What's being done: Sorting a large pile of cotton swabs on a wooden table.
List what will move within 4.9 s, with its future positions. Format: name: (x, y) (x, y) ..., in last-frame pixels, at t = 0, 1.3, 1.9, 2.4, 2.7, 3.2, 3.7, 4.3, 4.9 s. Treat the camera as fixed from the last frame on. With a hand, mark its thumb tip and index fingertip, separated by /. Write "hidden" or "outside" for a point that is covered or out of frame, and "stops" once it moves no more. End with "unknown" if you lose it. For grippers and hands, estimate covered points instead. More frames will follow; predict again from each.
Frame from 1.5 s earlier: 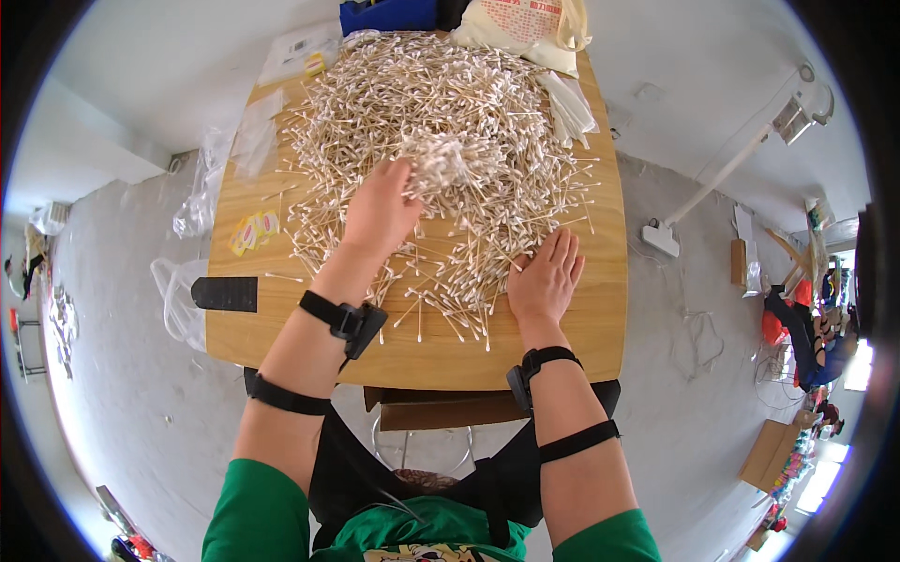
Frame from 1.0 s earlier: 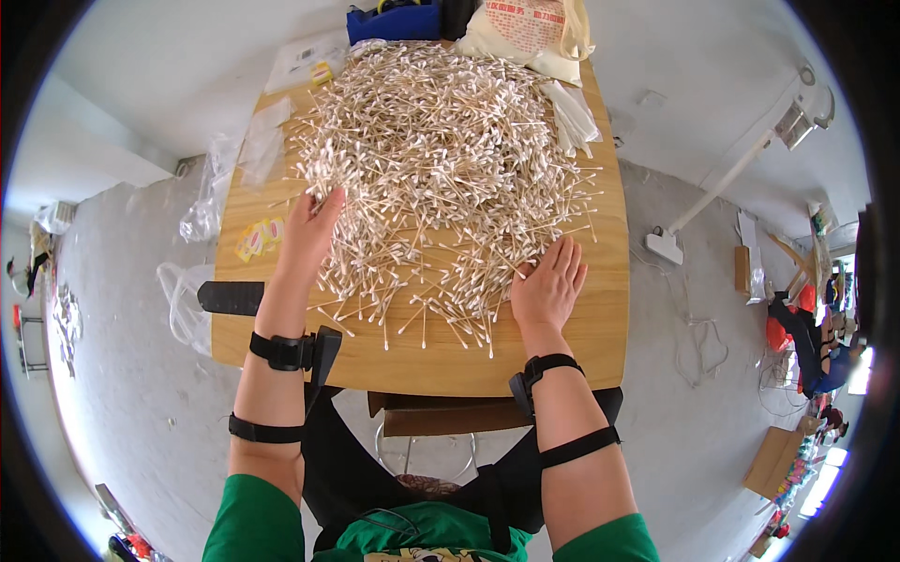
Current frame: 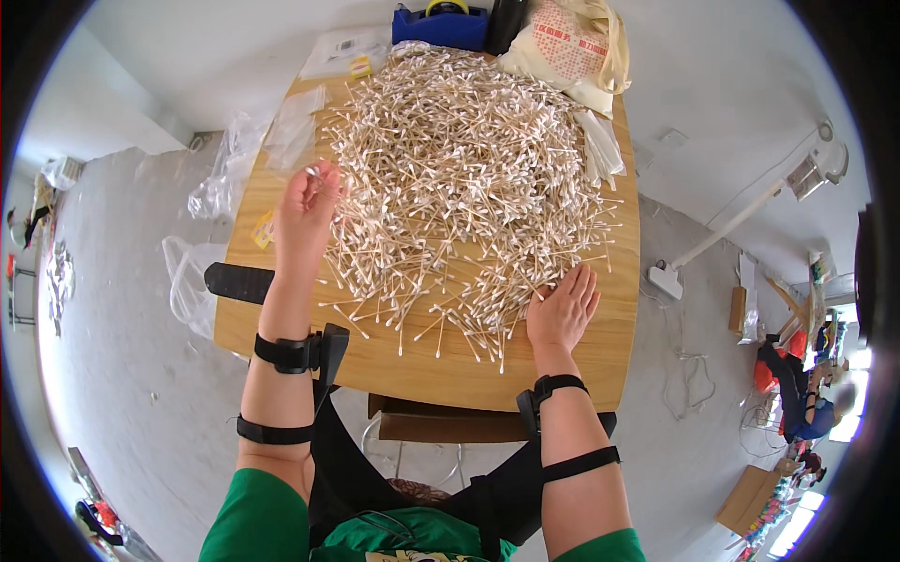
left hand: (337, 182)/(334, 170) (499, 355)/(515, 326) (467, 265)/(477, 253) (503, 267)/(519, 251) (449, 230)/(458, 212) (399, 210)/(411, 181) (484, 326)/(511, 302) (442, 293)/(432, 253) (515, 297)/(530, 271)

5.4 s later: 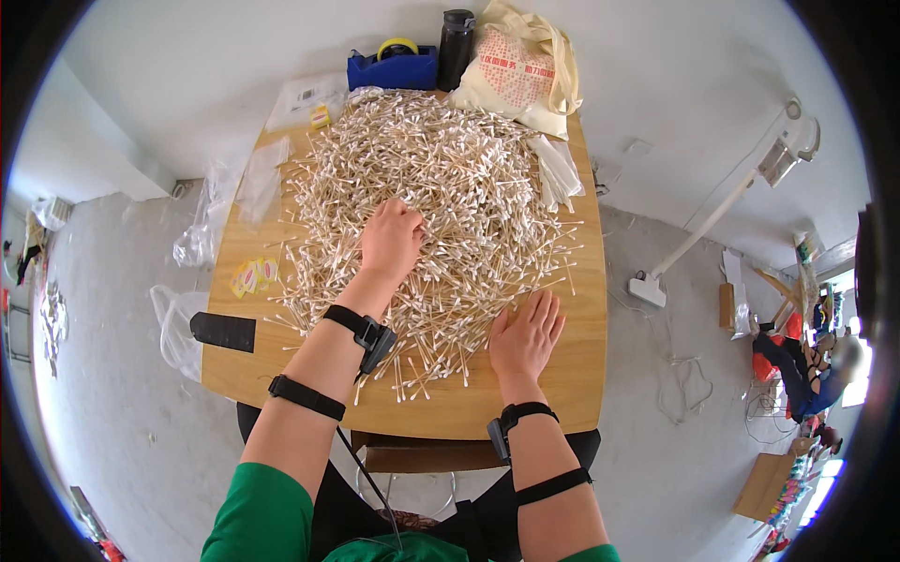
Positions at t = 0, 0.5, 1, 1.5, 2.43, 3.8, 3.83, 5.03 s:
pile of cotton swabs: (427, 222) (423, 224) (423, 224) (423, 224) (434, 207) (434, 201) stops
left hand: (415, 230)/(416, 225) (378, 216)/(374, 224) (429, 438)/(430, 442) (429, 458)/(433, 452) (421, 261)/(408, 217) (440, 333)/(422, 277) (432, 320)/(418, 265) (341, 284)/(332, 253)

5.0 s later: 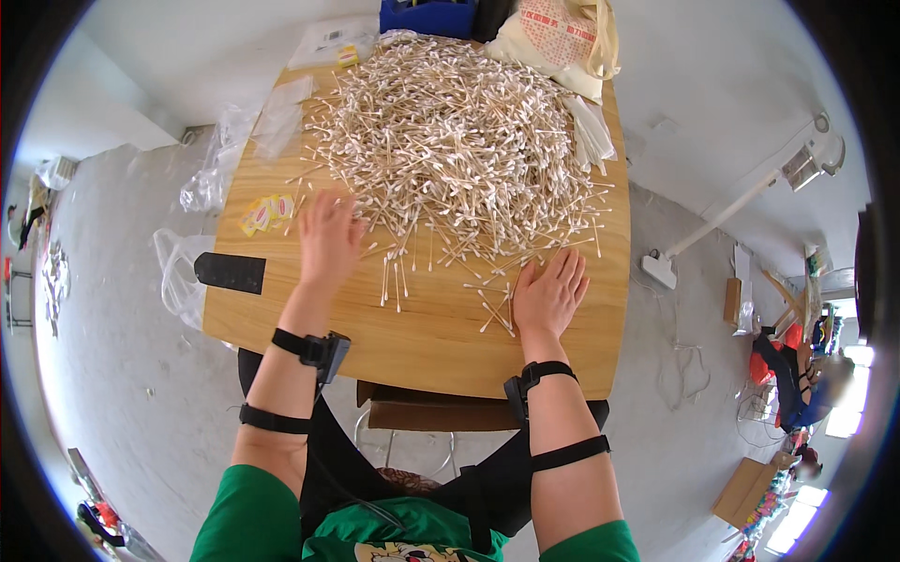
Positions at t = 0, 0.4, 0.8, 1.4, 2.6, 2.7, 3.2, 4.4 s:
left hand: (359, 226)/(352, 193) (439, 307)/(442, 260) (371, 302)/(357, 266) (442, 296)/(446, 262) (468, 296)/(468, 252) (462, 296)/(461, 252) (432, 256)/(433, 233) (366, 267)/(365, 247)

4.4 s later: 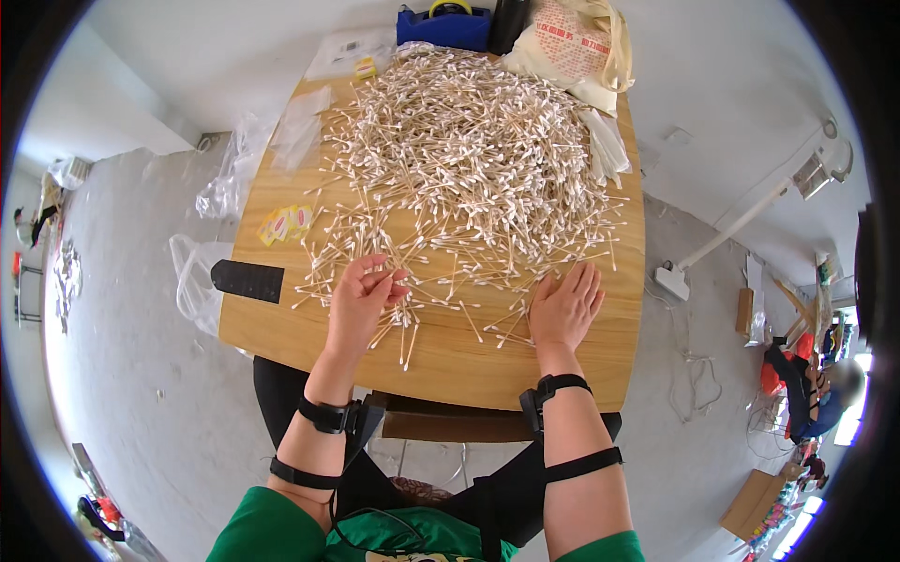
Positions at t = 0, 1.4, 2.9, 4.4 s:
pile of cotton swabs: (467, 169) (467, 169) (445, 160) (476, 170)
left hand: (385, 278)/(383, 259) (316, 280)/(297, 261) (317, 270)/(296, 254) unknown
right hand: (551, 278)/(586, 262) (535, 349)/(549, 331) (521, 163)/(535, 151) (421, 259)/(422, 234)

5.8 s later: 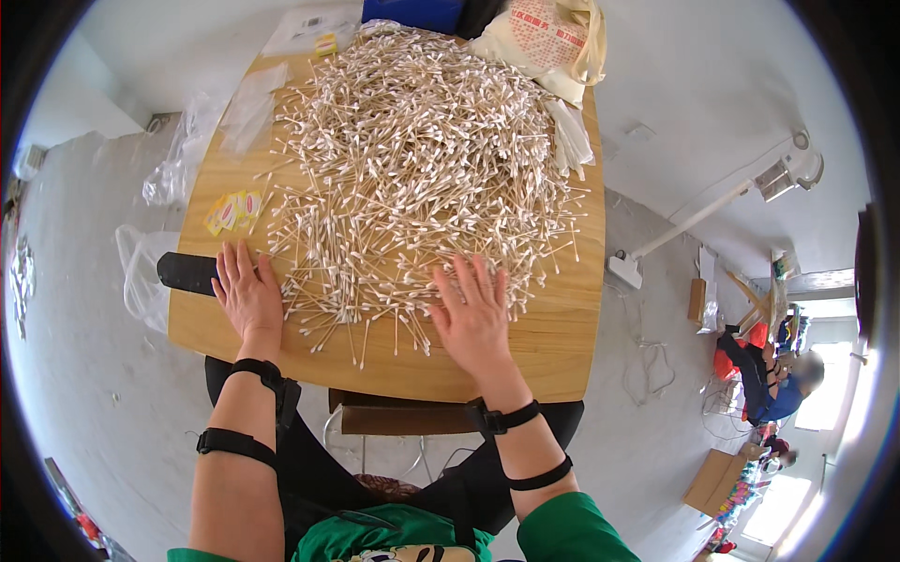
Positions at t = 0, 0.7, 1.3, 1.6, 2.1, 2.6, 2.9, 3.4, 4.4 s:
single cotton swab: hidden hidden (445, 241) (437, 281) (441, 291) (387, 366) (383, 395) (372, 393) (399, 403)
left hand: (261, 257)/(239, 241) (261, 257)/(240, 241) (262, 258)/(240, 242) (265, 255)/(243, 239) (261, 257)/(240, 240) (388, 368)/(389, 367) (379, 375)/(394, 383) (362, 376)/(386, 382) (400, 403)/(411, 407)
right hand: (434, 306)/(439, 270) (454, 254)/(457, 251) (456, 248)/(467, 256) (437, 280)/(447, 288) (440, 294)/(451, 298) (386, 385)/(390, 382) (414, 387)/(417, 391) (401, 456)/(406, 449) (416, 424)/(418, 426)

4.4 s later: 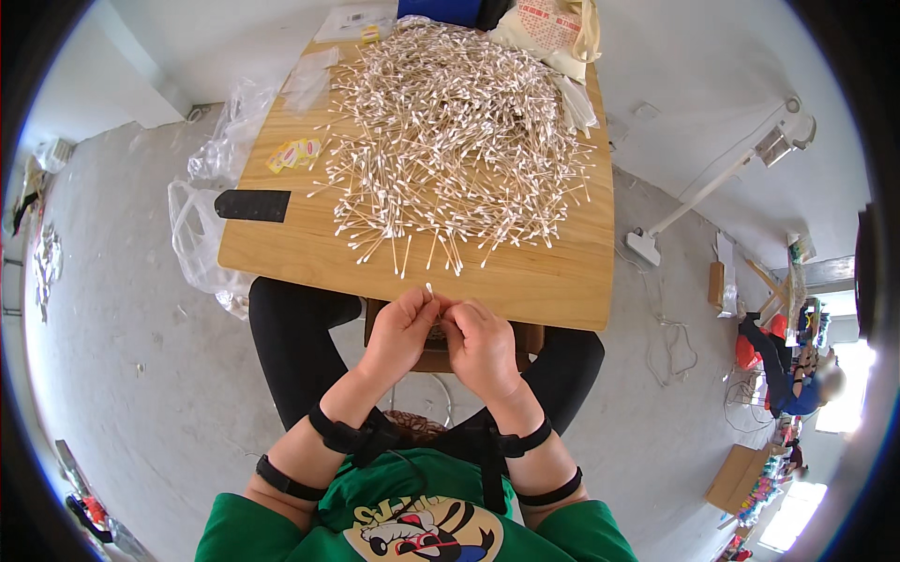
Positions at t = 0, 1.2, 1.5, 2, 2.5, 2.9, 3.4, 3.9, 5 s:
left hand: (436, 303)/(445, 309) (443, 313)/(448, 318) (440, 312)/(444, 316) (441, 311)/(445, 314) (439, 308)/(447, 311) (443, 314)/(444, 311) (444, 309)/(445, 304) (445, 307)/(444, 307) (454, 313)/(462, 306)
right hand: (450, 322)/(451, 320) (455, 336)/(456, 329) (453, 337)/(453, 331) (453, 337)/(457, 334) (456, 336)/(458, 328) (453, 335)/(454, 331) (453, 332)/(453, 327) (454, 331)/(456, 327) (472, 318)/(469, 320)

